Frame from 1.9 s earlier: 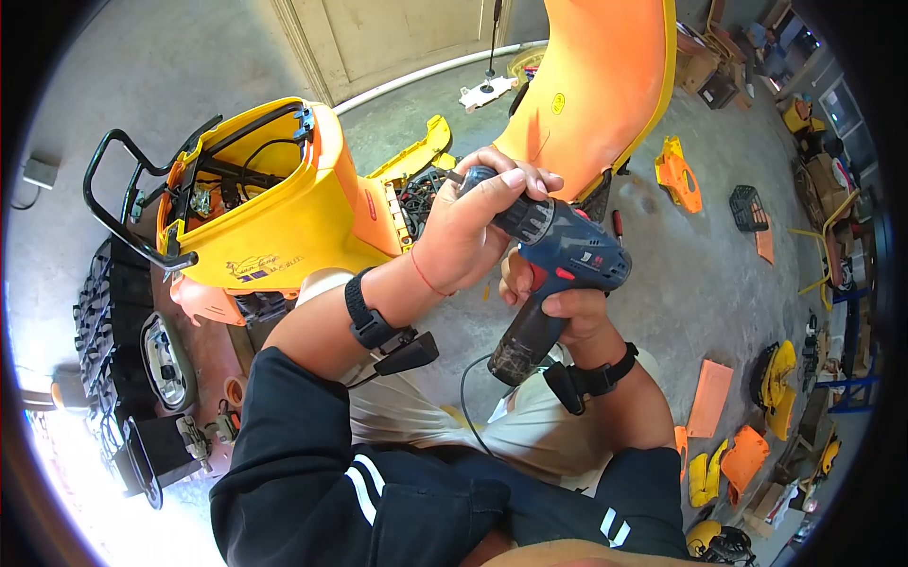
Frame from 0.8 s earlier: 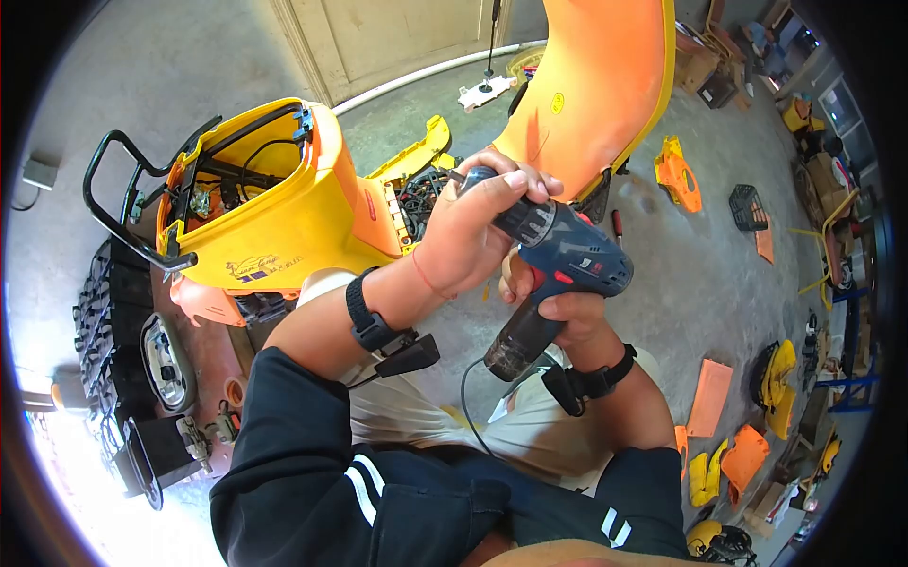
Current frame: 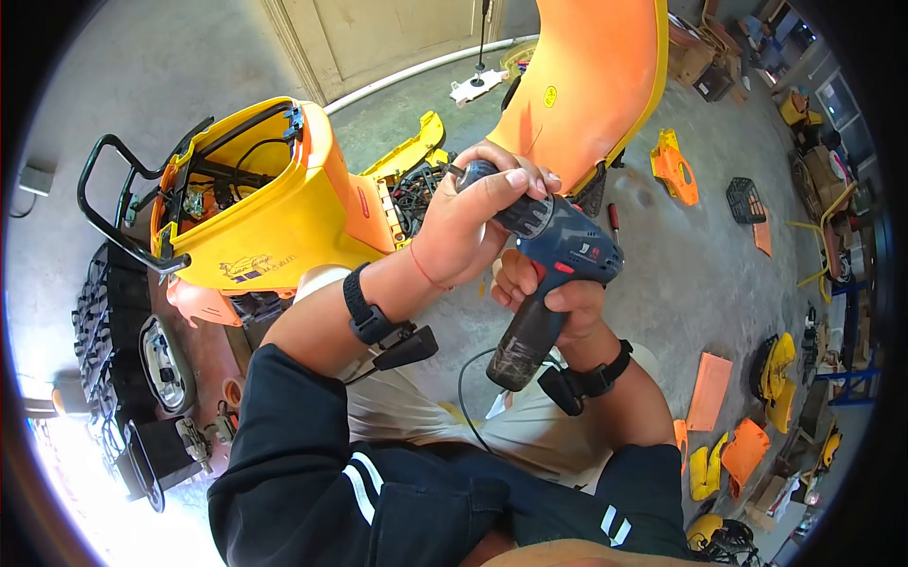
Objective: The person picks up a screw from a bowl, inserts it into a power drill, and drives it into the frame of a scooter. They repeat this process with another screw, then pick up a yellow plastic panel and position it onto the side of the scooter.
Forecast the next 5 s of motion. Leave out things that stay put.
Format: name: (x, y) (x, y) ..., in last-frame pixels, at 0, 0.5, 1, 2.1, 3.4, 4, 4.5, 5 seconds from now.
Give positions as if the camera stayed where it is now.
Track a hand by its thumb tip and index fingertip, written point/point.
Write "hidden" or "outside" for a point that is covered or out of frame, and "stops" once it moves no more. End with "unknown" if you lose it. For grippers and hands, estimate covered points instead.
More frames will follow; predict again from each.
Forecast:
blue cordless power drill: (559, 249) (569, 246) (530, 217) (554, 208) (573, 219) (621, 219) (551, 202) (463, 232)
small dark screw: hidden hidden hidden (668, 212) (608, 97) (531, 124) (475, 160) (401, 229)
left hand: (513, 175)/(511, 181) (513, 155)/(539, 155) (565, 243)/(561, 214) (554, 263)/(573, 222) (566, 254)/(557, 173) (614, 263)/(575, 194) (469, 197)/(481, 196) (408, 249)/(397, 258)
right hand: (559, 300)/(534, 278) (547, 293)/(532, 225) (549, 258)/(547, 220) (684, 210)/(669, 177) (558, 309)/(569, 208) (609, 253)/(595, 205) (551, 232)/(539, 194) (462, 253)/(453, 232)

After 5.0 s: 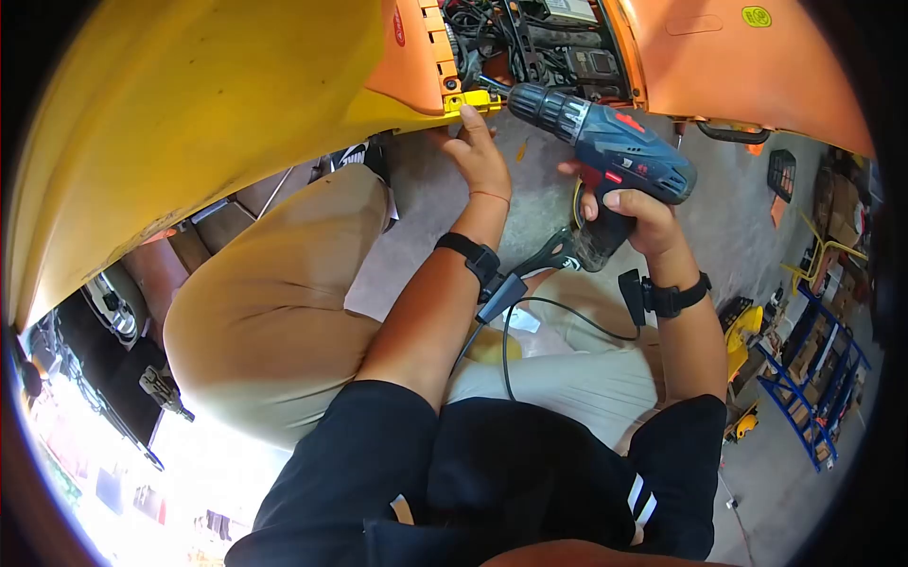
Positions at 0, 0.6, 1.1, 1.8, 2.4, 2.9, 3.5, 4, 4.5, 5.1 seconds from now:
blue cordless power drill: (619, 153) (586, 145) (578, 143) (530, 124) (525, 112) (530, 97) (536, 103) (815, 366) (767, 319) (755, 305)
small dark screw: (485, 91) (463, 96) (457, 98) hidden hidden hidden hidden hidden hidden hidden
left hand: (463, 108)/(430, 110) (461, 107)/(436, 105) (461, 110)/(434, 108) (466, 108)/(425, 108) (471, 110)/(421, 112) (462, 109)/(424, 111) (469, 109)/(421, 113) (478, 111)/(447, 107) (520, 176)/(516, 175) (596, 202)/(594, 198)
right hand: (618, 202)/(586, 131) (582, 189)/(554, 135) (567, 181)/(548, 138) (542, 173)/(519, 130) (536, 161)/(520, 137) (527, 147)/(523, 135) (514, 156)/(511, 142) (797, 390)/(806, 328) (785, 338)/(784, 315) (780, 300)/(773, 288)

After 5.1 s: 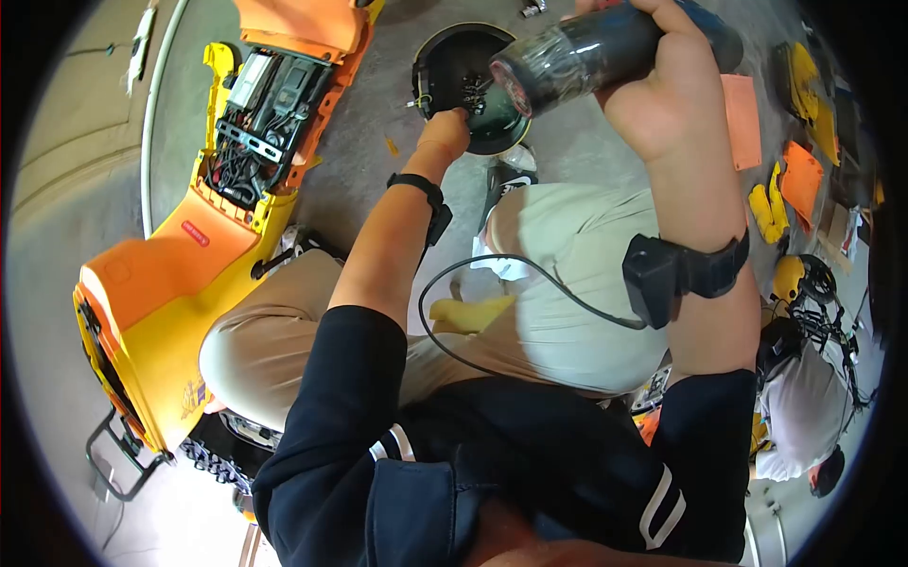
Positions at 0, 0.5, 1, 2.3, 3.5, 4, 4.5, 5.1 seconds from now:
blue cordless power drill: (617, 50) (611, 33) (598, 25) (306, 208) (151, 134) (152, 137) (152, 143) (143, 167)
small dark screw: hidden hidden hidden (197, 185) (176, 166) (183, 172) (186, 175) (188, 184)
left hand: (460, 124)/(464, 118) (468, 101)/(462, 103) (459, 86)/(451, 80) (192, 190)/(198, 167) (176, 171)/(174, 162) (183, 177)/(181, 163) stops
right hand: outside outside outside (358, 292)/(286, 222) (157, 143)/(167, 149) (160, 141)/(168, 148) (160, 149)/(169, 153) (148, 172)/(159, 167)

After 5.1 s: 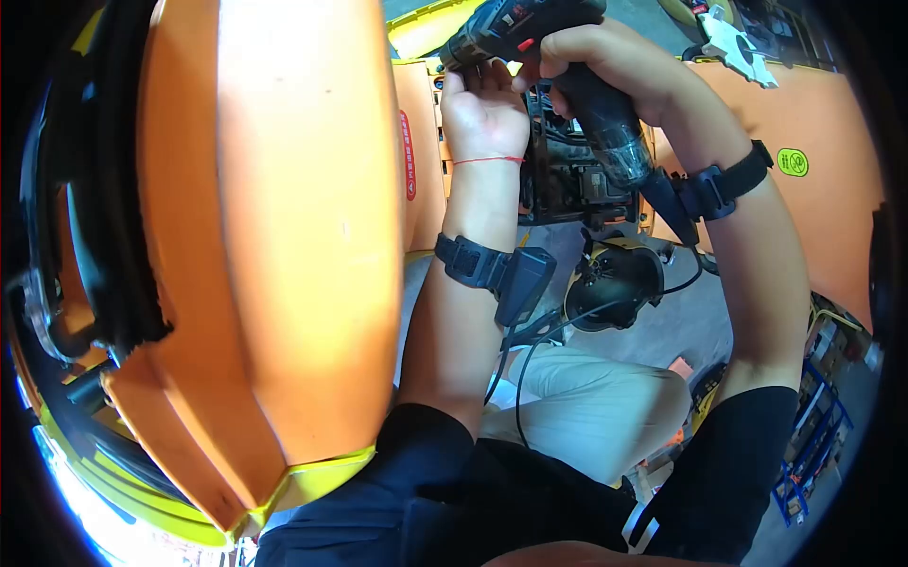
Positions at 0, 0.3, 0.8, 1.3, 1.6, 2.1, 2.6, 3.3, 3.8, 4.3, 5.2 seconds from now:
blue cordless power drill: (536, 34) (523, 29) (524, 41) (532, 55) (510, 53) (513, 62) (538, 63) (739, 360) (734, 360) (714, 369) (690, 388)
left hand: (451, 64)/(466, 47) (449, 67)/(463, 49) (445, 78)/(467, 55) (445, 85)/(474, 57) (447, 87)/(478, 63) (458, 96)/(485, 78) (493, 109)/(505, 107) (580, 140)/(585, 141) (727, 338)/(723, 326) (666, 403)/(679, 373) (616, 377)/(620, 354)
right hand: (545, 64)/(532, 67) (536, 55)/(526, 61) (500, 44)/(501, 55) (504, 52)/(500, 60) (496, 67)/(488, 67) (487, 59)/(480, 64) (507, 52)/(502, 60) (741, 377)/(736, 330) (751, 353)/(743, 334) (731, 367)/(724, 352) (695, 383)/(686, 366)

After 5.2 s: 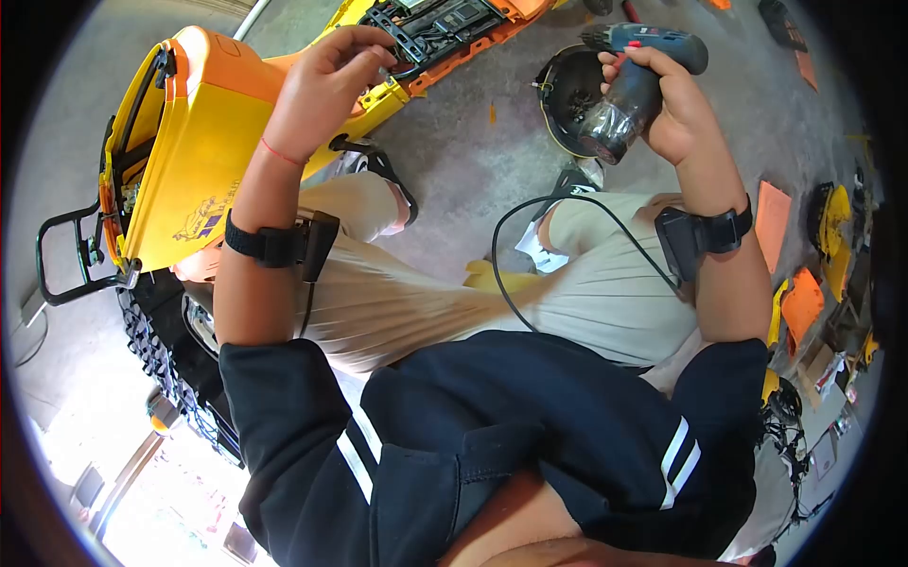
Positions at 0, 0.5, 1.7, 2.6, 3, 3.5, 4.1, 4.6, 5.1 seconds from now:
blue cordless power drill: (643, 68) (616, 68) (611, 72) (133, 83) (130, 67) (162, 52) (192, 26) (163, 39) (153, 50)
long yellow plastic side panel: outside outside outside outside outside (461, 95) (524, 93) (538, 86) (520, 95)
left hand: (379, 51)/(392, 45) (340, 52)/(357, 43) (364, 61)/(359, 43) (130, 84)/(166, 41) (137, 79)/(175, 59) (173, 53)/(189, 35) (215, 14)/outside (189, 16)/outside (183, 18)/outside
right hand: (627, 49)/(612, 52) (596, 51)/(583, 55) (588, 54)/(579, 56) (444, 108)/(442, 115) (415, 107)/(411, 111) (479, 102)/(473, 103) (536, 141)/(532, 134) (546, 141)/(538, 133) (508, 148)/(515, 146)

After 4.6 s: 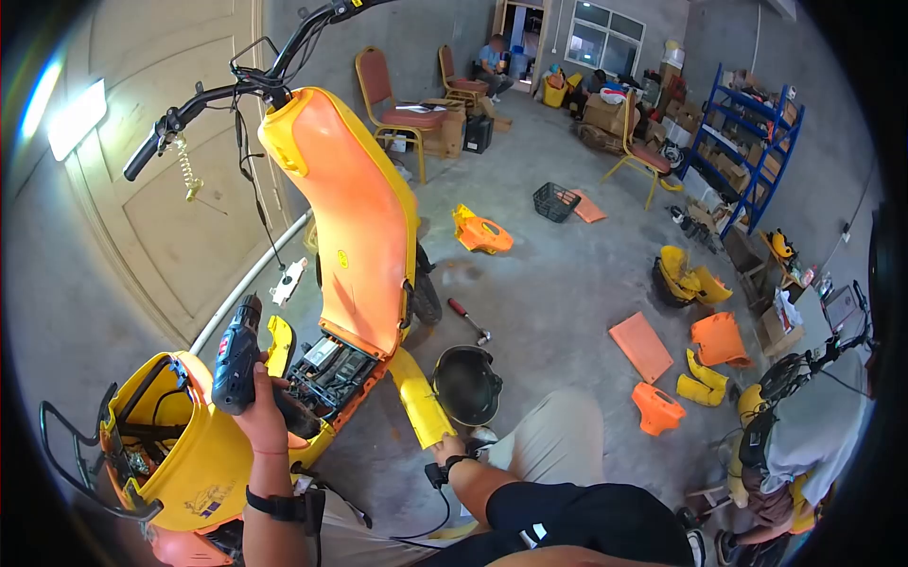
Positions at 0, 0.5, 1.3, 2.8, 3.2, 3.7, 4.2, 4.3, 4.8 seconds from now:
blue cordless power drill: (241, 369) (240, 372) (259, 364) (269, 371) (257, 375) (252, 367) (268, 362) (269, 363) (269, 376)
long yellow plastic side panel: (420, 400) (414, 411) (427, 412) (432, 422) (429, 412) (429, 403) (397, 410) stops
left hand: (260, 364)/(253, 354) (261, 365)/(240, 345) (275, 363)/(259, 347) (283, 365)/(277, 357) (268, 369)/(267, 364) (263, 363)/(261, 361) (278, 360)/(278, 356) (281, 362)/(282, 358) (284, 373)/(284, 370)
right hand: (442, 433)/(435, 431) (421, 451)/(425, 449) (433, 455)/(437, 452) (426, 467)/(424, 471) (423, 449)/(444, 448) (412, 441)/(446, 432) (382, 427)/(397, 417) (382, 429)/(397, 415) (382, 424)/(394, 408)

